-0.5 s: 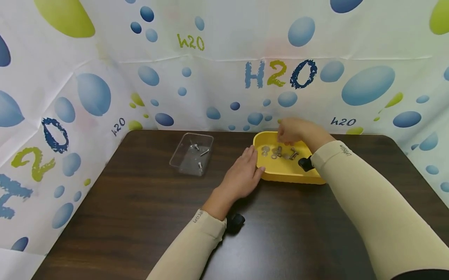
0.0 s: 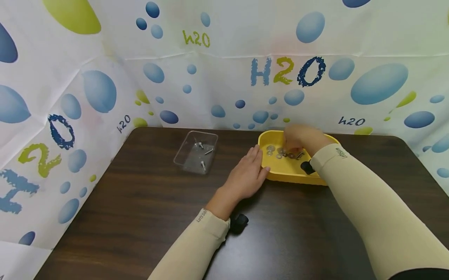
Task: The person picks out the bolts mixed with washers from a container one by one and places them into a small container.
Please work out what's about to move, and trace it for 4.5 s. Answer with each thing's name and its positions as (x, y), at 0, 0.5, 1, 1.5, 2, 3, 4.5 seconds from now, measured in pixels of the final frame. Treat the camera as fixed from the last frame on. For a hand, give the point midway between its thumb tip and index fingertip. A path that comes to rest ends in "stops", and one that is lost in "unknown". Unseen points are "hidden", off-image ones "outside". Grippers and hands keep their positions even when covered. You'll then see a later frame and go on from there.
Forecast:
silver bolt: (284, 152) (281, 150) (279, 149) (276, 147) (275, 144) (272, 143) (252, 134)
right hand: (283, 151) (281, 154) (282, 155) (275, 149) (269, 147) (267, 146) (246, 139)

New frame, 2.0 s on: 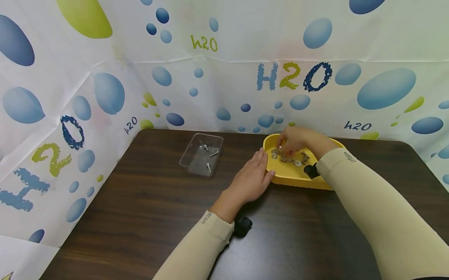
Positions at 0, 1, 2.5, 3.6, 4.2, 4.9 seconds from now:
silver bolt: (280, 148) (278, 147) (257, 137) (212, 146) (199, 153) (198, 161)
right hand: (274, 151) (272, 149) (251, 143) (208, 149) (194, 155) (193, 164)

